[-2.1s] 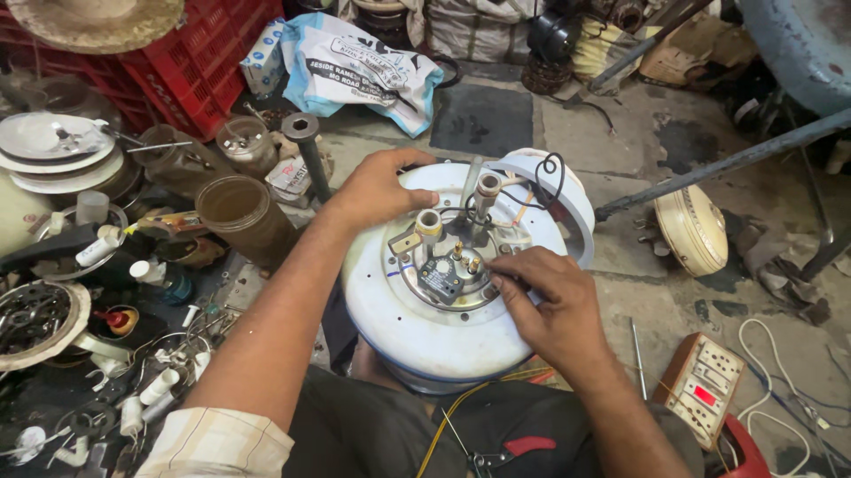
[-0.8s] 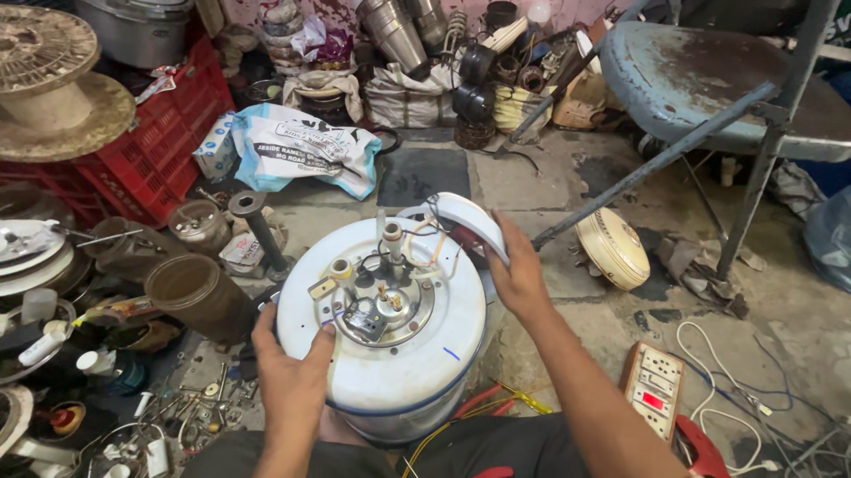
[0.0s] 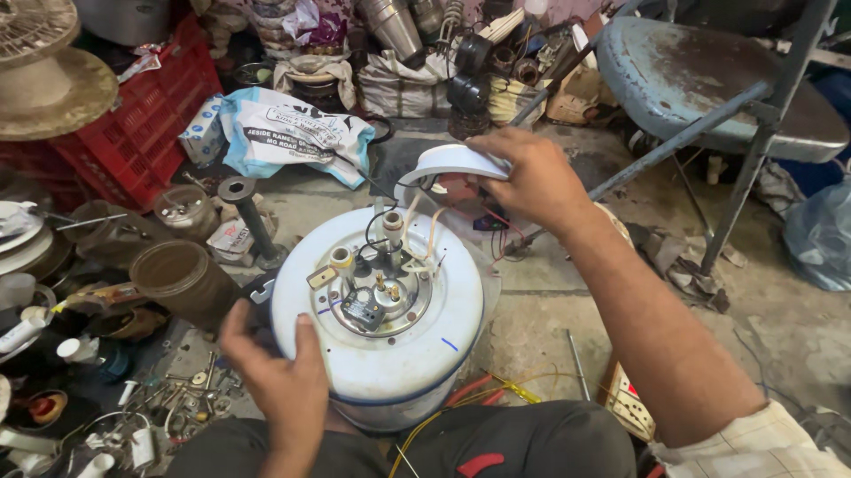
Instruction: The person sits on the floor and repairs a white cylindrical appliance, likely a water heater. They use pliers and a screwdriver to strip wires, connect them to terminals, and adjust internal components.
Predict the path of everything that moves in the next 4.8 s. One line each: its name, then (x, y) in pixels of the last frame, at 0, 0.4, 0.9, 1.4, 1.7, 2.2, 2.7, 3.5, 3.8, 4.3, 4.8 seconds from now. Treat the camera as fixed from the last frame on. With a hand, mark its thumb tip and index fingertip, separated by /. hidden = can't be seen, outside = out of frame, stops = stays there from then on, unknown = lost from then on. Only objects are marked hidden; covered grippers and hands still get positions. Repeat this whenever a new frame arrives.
round white heater cover: (456, 183) (461, 192) (463, 195) (462, 199) (451, 188) (391, 172) (375, 172) (355, 175) stops
left hand: (308, 324)/(248, 307) (542, 393)/(515, 320) (537, 298)/(524, 281) (480, 281)/(479, 273) (401, 240)/(398, 204) (376, 197)/(372, 137) (331, 204)/(316, 183) (314, 220)/(299, 194) (340, 253)/(334, 212) (375, 255)/(379, 243) (375, 262)/(386, 254)
right hand: (479, 183)/(470, 144) (479, 195)/(477, 154) (483, 199)/(482, 157) (489, 196)/(477, 162) (481, 189)/(468, 165) (418, 167)/(401, 152) (389, 93)/(377, 67) (391, 238)/(389, 209) (410, 249)/(411, 216) (439, 250)/(438, 220) (424, 265)/(426, 259)

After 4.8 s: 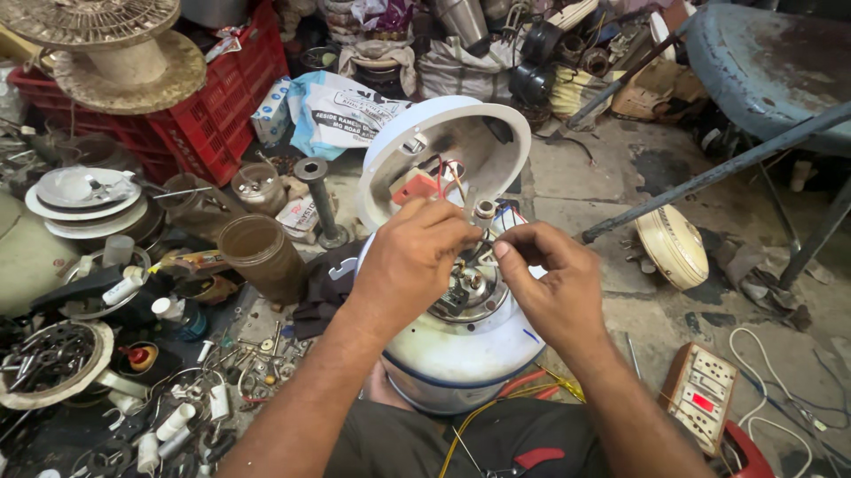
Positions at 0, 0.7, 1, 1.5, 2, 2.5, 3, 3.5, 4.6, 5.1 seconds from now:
left hand: (460, 244)/(473, 237) (462, 208)/(464, 199) (415, 209)/(415, 201) (401, 218)/(395, 209) (406, 212)/(401, 204) (416, 187)/(410, 181) (411, 183)/(404, 179) (405, 188)/(400, 183) (410, 213)/(408, 204) (423, 216)/(420, 213)
right hand: (502, 251)/(503, 245) (579, 226)/(573, 215) (512, 310)/(519, 276) (556, 290)/(548, 283) (512, 327)/(512, 316) (522, 317)/(523, 307) (571, 306)/(562, 300) (573, 301)/(560, 296) (492, 230)/(496, 221) (512, 229)/(515, 219)

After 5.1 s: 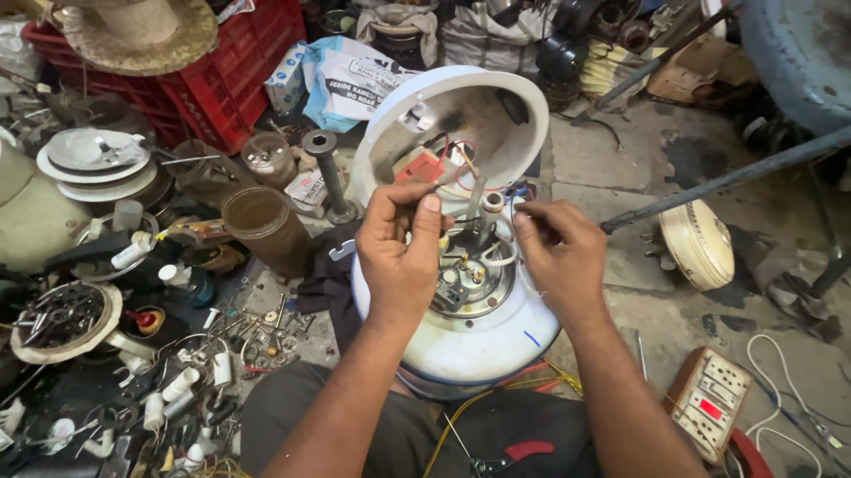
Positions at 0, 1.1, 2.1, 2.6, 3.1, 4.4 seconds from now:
thin red and black wires: (521, 204) (521, 204) (521, 204) (512, 202) (533, 188) (549, 237)
left hand: (433, 201)/(430, 198) (426, 204)/(422, 195) (413, 198)/(411, 193) (412, 199)/(411, 192) (412, 202)/(412, 194) (538, 211)/(519, 201)
right hand: (527, 219)/(531, 208) (564, 292)/(557, 268) (532, 206)/(567, 163) (504, 218)/(519, 217) (568, 192)/(557, 200) (615, 192)/(594, 216)

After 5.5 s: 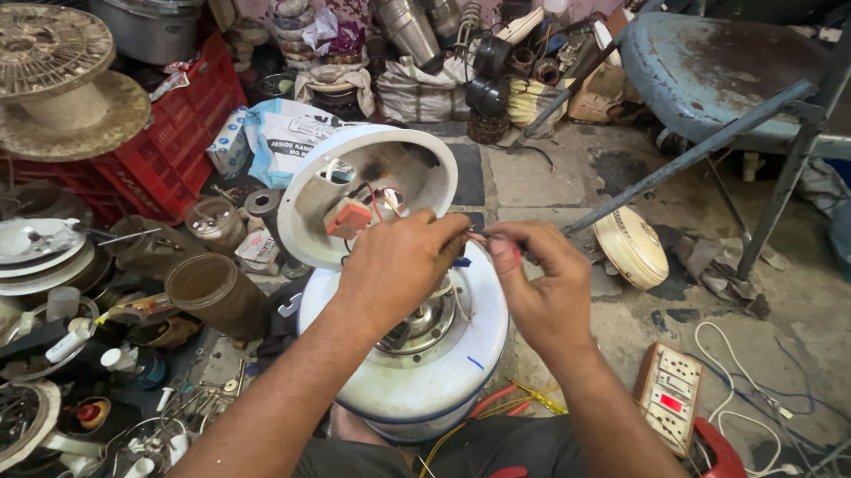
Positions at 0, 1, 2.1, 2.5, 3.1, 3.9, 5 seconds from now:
thin red and black wires: (479, 239) (479, 246) (484, 237) (483, 237) (485, 240) (487, 239) (495, 283)
left hand: (462, 242)/(457, 229) (316, 277)/(325, 251) (342, 235)/(346, 216) (305, 187)/(257, 160) (322, 245)/(309, 221) (316, 241)/(262, 199) (522, 280)/(522, 265)
right hand: (498, 244)/(499, 231) (528, 274)/(505, 267) (526, 261)/(516, 257) (520, 264)/(512, 262) (528, 261)/(520, 257) (522, 265)/(515, 255) outside/(476, 458)

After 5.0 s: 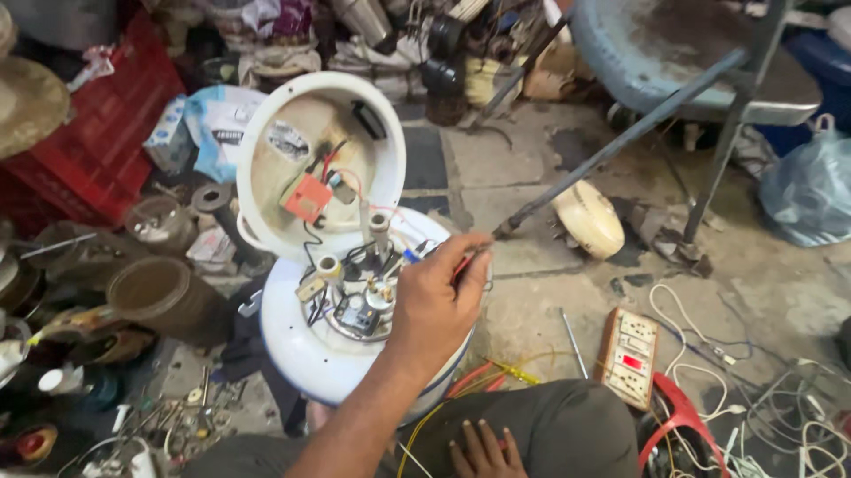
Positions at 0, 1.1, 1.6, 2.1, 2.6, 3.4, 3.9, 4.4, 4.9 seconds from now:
red-handled wire stripper pliers: hidden (533, 296) (518, 297) (516, 297) (511, 299) (518, 296) (520, 290) (488, 307) (487, 309)
thin red and black wires: (463, 260) (461, 283) (458, 285) (459, 285) (460, 288) (461, 293) (464, 284) (458, 286) (457, 288)
left hand: (488, 256)/(487, 241) (473, 274)/(476, 261) (470, 277)/(472, 264) (469, 278)/(470, 263) (470, 282)/(472, 269) (469, 288)/(466, 276) (461, 284)/(458, 280) (455, 280)/(460, 280) (452, 279)/(459, 277)
right hand: (460, 455)/(453, 435) (534, 326)/(530, 248) (521, 327)/(519, 250) (518, 327)/(521, 268) (511, 342)/(505, 292) (475, 312)/(497, 278) (490, 304)/(510, 257) (481, 324)/(484, 271) (482, 319)/(493, 280)

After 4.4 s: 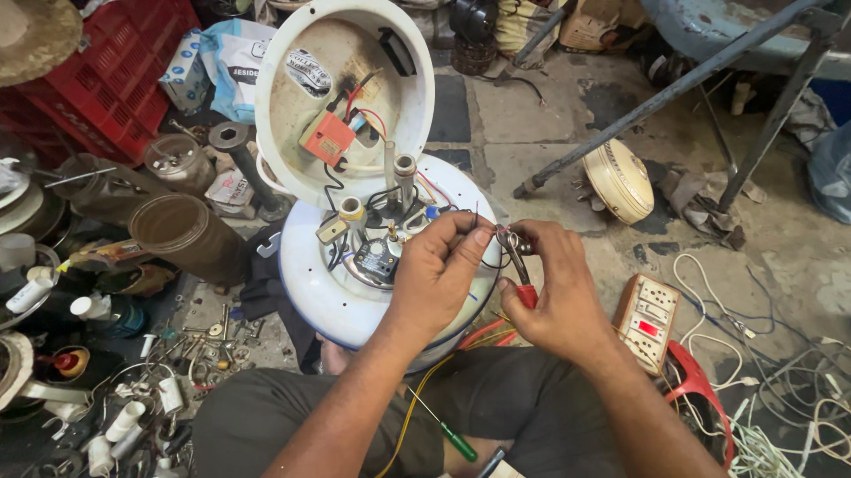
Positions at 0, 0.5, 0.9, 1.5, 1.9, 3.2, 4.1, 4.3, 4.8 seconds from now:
red-handled wire stripper pliers: (521, 266) (520, 267) (520, 266) (733, 241) (491, 436) stops
left hand: (484, 235)/(489, 235) (481, 233)/(489, 232) (483, 235)/(490, 236) (480, 241)/(484, 242) (491, 246)/(493, 246) (506, 279)/(511, 263) (499, 284)/(514, 262) (503, 284)/(516, 262) (505, 287)/(520, 266)
right hand: (507, 283)/(516, 227) (508, 279)/(525, 238) (512, 279)/(527, 243) (677, 275)/(688, 251) (517, 332)/(527, 295) (534, 278)/(530, 267) (530, 277)/(533, 266) (533, 284)/(540, 267) (548, 268)/(541, 280)

